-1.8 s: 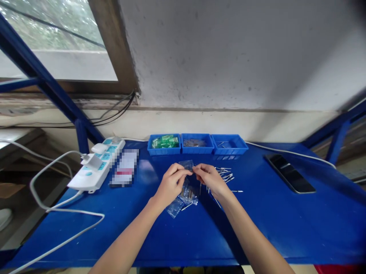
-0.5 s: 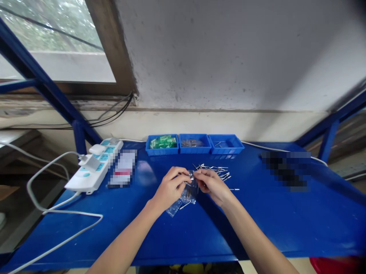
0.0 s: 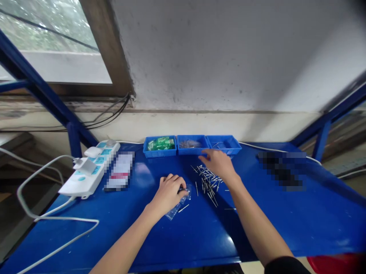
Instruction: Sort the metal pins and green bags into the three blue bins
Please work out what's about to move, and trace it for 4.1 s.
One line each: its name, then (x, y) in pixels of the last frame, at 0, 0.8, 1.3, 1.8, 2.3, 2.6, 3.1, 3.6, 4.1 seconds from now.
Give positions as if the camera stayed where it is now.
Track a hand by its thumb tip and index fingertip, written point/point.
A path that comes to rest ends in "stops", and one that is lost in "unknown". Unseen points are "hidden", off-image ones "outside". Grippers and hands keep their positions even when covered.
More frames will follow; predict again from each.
small clear plastic bag: (185, 193) (181, 184) (186, 180) (188, 175) (188, 185) (180, 184) (178, 184) (186, 179) (201, 165)
left hand: (187, 192)/(185, 189) (179, 175)/(181, 177) (186, 185)/(183, 172) (182, 178)/(185, 175) (182, 180)/(186, 184) (175, 173)/(180, 178) (173, 173)/(179, 177) (179, 177)/(187, 178) (187, 188)/(197, 180)
right hand: (203, 151)/(204, 151) (185, 175)/(186, 177) (238, 165)/(243, 163) (244, 166)/(252, 163) (196, 178)/(197, 179) (271, 178)/(286, 182) (269, 166)/(283, 155) (233, 172)/(234, 164) (203, 166)/(203, 167)

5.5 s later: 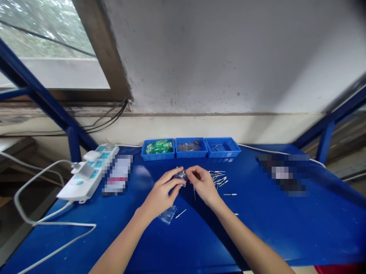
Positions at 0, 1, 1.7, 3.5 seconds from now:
small clear plastic bag: (181, 177) (195, 167) (287, 139) hidden
small clear plastic bag: (168, 215) (167, 213) (173, 198) hidden
pile of metal pins: (216, 181) (216, 181) (216, 181) (209, 196)
left hand: (180, 186)/(187, 184) (170, 209)/(176, 192) (172, 188)/(176, 184) unknown
right hand: (186, 171)/(186, 175) (198, 164)/(199, 168) (262, 137)/(265, 137) (203, 173)/(201, 169)

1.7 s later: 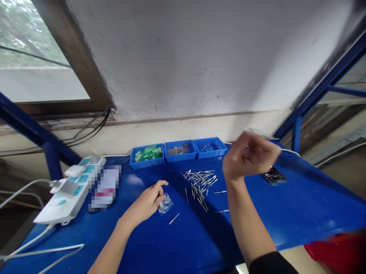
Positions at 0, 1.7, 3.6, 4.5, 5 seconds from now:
pile of metal pins: (200, 185) (199, 196) (199, 193) (196, 204) (193, 200)
metal pin: (174, 218) (174, 218) (174, 218) (179, 191) (179, 187)
right hand: (237, 135)/(241, 136) (193, 174)/(191, 171) (194, 174)/(190, 168) (184, 192)/(180, 189) (184, 189)/(184, 189)

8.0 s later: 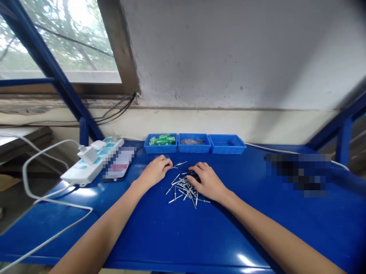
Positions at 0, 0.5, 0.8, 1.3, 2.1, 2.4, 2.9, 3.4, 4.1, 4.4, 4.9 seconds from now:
metal pin: hidden hidden hidden (188, 170) (185, 173) (230, 132) hidden hidden hidden hidden hidden
metal pin: hidden hidden hidden hidden hidden hidden hidden (189, 174) (256, 149) hidden hidden
left hand: (168, 165)/(171, 167) (180, 171)/(183, 173) (179, 170)/(182, 175) (181, 169)/(182, 172) (181, 171)/(182, 177) (174, 166)/(182, 163) (179, 171)/(182, 171) (183, 172)/(183, 173) (177, 176)/(174, 175) (175, 174)/(176, 176) (185, 177)/(189, 179)
right hand: (188, 177)/(187, 171) (190, 175)/(188, 177) (189, 176)/(187, 176) (192, 173)/(191, 176) (191, 176)/(189, 175) (231, 145)/(231, 141) (193, 179)/(191, 171) (194, 176)/(193, 176) (254, 150)/(247, 150) (217, 157)/(220, 148) (193, 180)/(192, 179)

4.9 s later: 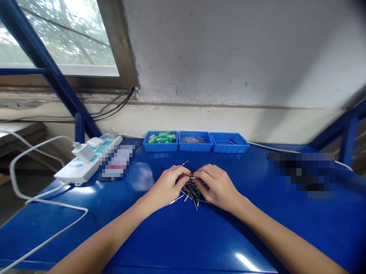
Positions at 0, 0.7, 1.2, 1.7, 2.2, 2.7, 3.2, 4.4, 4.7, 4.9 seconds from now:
metal pin: (192, 177) (190, 178) (196, 171) hidden hidden hidden hidden hidden hidden hidden
left hand: (187, 178)/(191, 179) (186, 175)/(187, 182) (183, 175)/(182, 181) (167, 177)/(167, 181) (176, 175)/(180, 177) (185, 177)/(187, 173) (185, 175)/(185, 181) (183, 177)/(185, 179) (184, 176)/(187, 177) (184, 174)/(186, 179)
right hand: (196, 180)/(194, 180) (196, 179)/(196, 181) (209, 172)/(207, 172) (211, 163)/(209, 157) (197, 178)/(194, 171) (197, 178)/(196, 179) (196, 182)/(194, 180) (194, 179)/(194, 180) (194, 177)/(194, 179) (192, 180)/(192, 177)

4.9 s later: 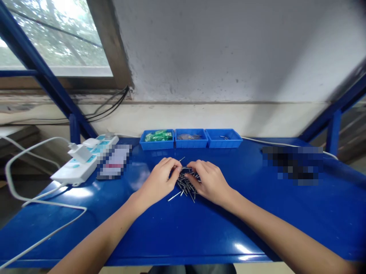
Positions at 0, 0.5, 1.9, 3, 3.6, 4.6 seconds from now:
left hand: (180, 168)/(182, 172) (182, 168)/(183, 169) (176, 175)/(176, 180) (180, 172)/(180, 177) (173, 192)/(169, 191) (180, 174)/(179, 182)
right hand: (188, 173)/(188, 171) (191, 170)/(190, 172) (190, 170)/(190, 162) (190, 175)/(188, 173) (195, 165)/(194, 158) (186, 178)/(187, 177)

